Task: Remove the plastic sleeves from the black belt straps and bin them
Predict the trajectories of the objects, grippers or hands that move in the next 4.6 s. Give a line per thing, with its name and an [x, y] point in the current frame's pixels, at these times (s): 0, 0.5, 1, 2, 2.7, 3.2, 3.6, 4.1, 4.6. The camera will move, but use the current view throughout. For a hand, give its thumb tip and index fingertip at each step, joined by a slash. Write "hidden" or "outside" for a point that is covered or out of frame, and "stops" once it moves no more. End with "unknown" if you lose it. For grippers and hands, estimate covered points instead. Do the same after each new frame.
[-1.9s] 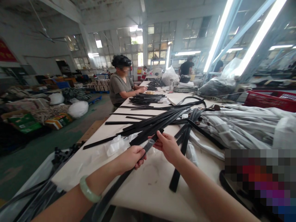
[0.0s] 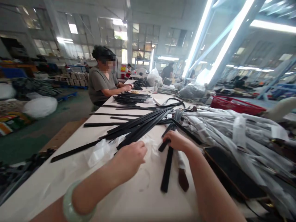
black belt strap: [167, 139] [162, 133] [162, 131] [161, 136] [160, 131] [156, 133] [156, 133] [154, 140] [154, 138]
clear plastic sleeve: [148, 147] [136, 146] [148, 146] [131, 142] [141, 151] [141, 157] [140, 158] [139, 163] [134, 165]
left hand: [144, 162]/[149, 158] [129, 139]/[127, 137] [144, 143]/[147, 141] [135, 128]/[131, 132] [143, 136]/[139, 138] [146, 139]/[142, 141] [147, 141]/[145, 145] [152, 146]/[147, 155] [151, 144]/[148, 151]
right hand: [171, 144]/[164, 143] [161, 137]/[159, 136] [155, 133]/[156, 132] [156, 144]/[151, 144] [161, 127]/[156, 133] [153, 130]/[155, 134] [149, 135]/[152, 138] [151, 136]/[155, 141] [159, 125]/[160, 134]

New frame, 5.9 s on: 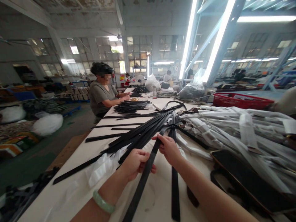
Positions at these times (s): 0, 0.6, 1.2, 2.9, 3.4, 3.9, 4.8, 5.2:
black belt strap: [153, 154] [143, 176] [139, 192] hidden hidden hidden hidden hidden
clear plastic sleeve: [139, 194] [129, 216] [128, 221] hidden hidden hidden hidden hidden
clear plastic sleeve: hidden hidden hidden hidden [74, 195] [68, 198] hidden hidden
right hand: [157, 136]/[153, 141] [149, 148]/[149, 150] [153, 142]/[152, 145] unknown

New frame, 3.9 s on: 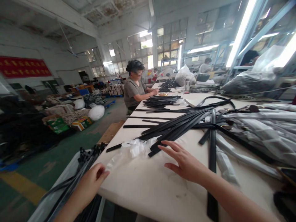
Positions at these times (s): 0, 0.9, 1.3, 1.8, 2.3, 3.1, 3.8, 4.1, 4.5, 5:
black belt strap: [212, 160] [212, 160] [212, 160] [212, 160] [212, 160] [204, 155] [198, 125] [198, 126] [198, 126] [193, 128]
clear plastic sleeve: [116, 162] hidden hidden [168, 144] [161, 147] [165, 169] [164, 176] [164, 177] [162, 175] [164, 176]
right hand: [167, 164]/[160, 147] [134, 165]/[129, 152] [139, 163]/[131, 154] [171, 139]/[172, 143] [166, 158]/[171, 163] [200, 156]/[211, 158] [199, 122]/[201, 121] [200, 122]/[203, 121] [200, 122]/[203, 122] [188, 127]/[192, 128]

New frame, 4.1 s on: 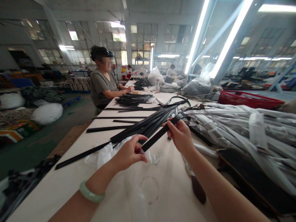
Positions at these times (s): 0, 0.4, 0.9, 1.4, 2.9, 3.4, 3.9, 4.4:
black belt strap: [167, 127] [167, 128] [163, 129] [156, 136] [147, 152] [141, 158] [128, 179] [125, 212]
clear plastic sleeve: [136, 188] [133, 187] [136, 187] [123, 179] [121, 190] [119, 195] [116, 199] outside
left hand: [147, 161]/[146, 141] [146, 159]/[145, 140] [147, 153]/[145, 141] [149, 147]/[145, 138] [151, 149]/[142, 135] [149, 147]/[140, 134] [147, 147]/[139, 134] [148, 160]/[146, 170]
right hand: [169, 122]/[171, 121] [169, 122]/[171, 122] [159, 128]/[163, 128] [150, 137]/[152, 138] [156, 132]/[154, 138] [151, 139]/[156, 147] [145, 146]/[151, 157] [150, 142]/[153, 151]

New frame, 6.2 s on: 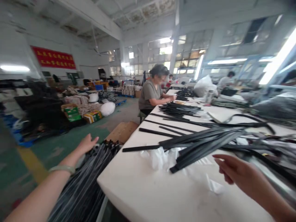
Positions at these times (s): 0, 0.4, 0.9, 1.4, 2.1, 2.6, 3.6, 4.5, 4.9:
black belt strap: [153, 147] [158, 145] [223, 166] [263, 154] [235, 149] [279, 151] [263, 147] [251, 148] [258, 153]
clear plastic sleeve: hidden [162, 157] [162, 157] [155, 151] [166, 141] [208, 161] [201, 167] [208, 180] [216, 178]
left hand: [105, 138]/[101, 139] [140, 149]/[135, 147] [221, 215]/[220, 207] [153, 137]/[151, 139] [167, 132]/[159, 130] [209, 155]/[206, 160] [206, 166]/[198, 153] [218, 183]/[213, 166] [221, 178]/[211, 148]
right hand: [219, 162]/[215, 159] [219, 158]/[215, 156] [215, 179]/[199, 185] [268, 143]/[254, 152] [209, 168]/[203, 173] [264, 151]/[257, 160] [227, 153]/[223, 155] [223, 153]/[218, 164] [221, 160]/[215, 166]

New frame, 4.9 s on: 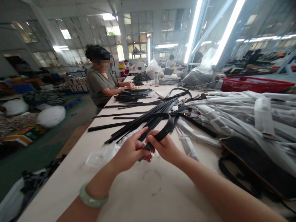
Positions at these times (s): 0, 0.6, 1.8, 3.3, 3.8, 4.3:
black belt strap: [169, 121] [192, 105] [165, 127] [158, 127] [148, 145] [143, 157]
clear plastic sleeve: [141, 157] [143, 129] [149, 174] [133, 184] [127, 186] [127, 186]
left hand: [150, 153]/[146, 129] [128, 157]/[134, 150] [158, 156]/[157, 164] [153, 156]/[153, 165] [149, 145]/[150, 154] [149, 146]/[148, 155]
right hand: [147, 138]/[146, 144] [192, 104]/[195, 110] [157, 122]/[156, 128] [151, 134]/[146, 133] [145, 137]/[142, 142] [149, 132]/[147, 133]

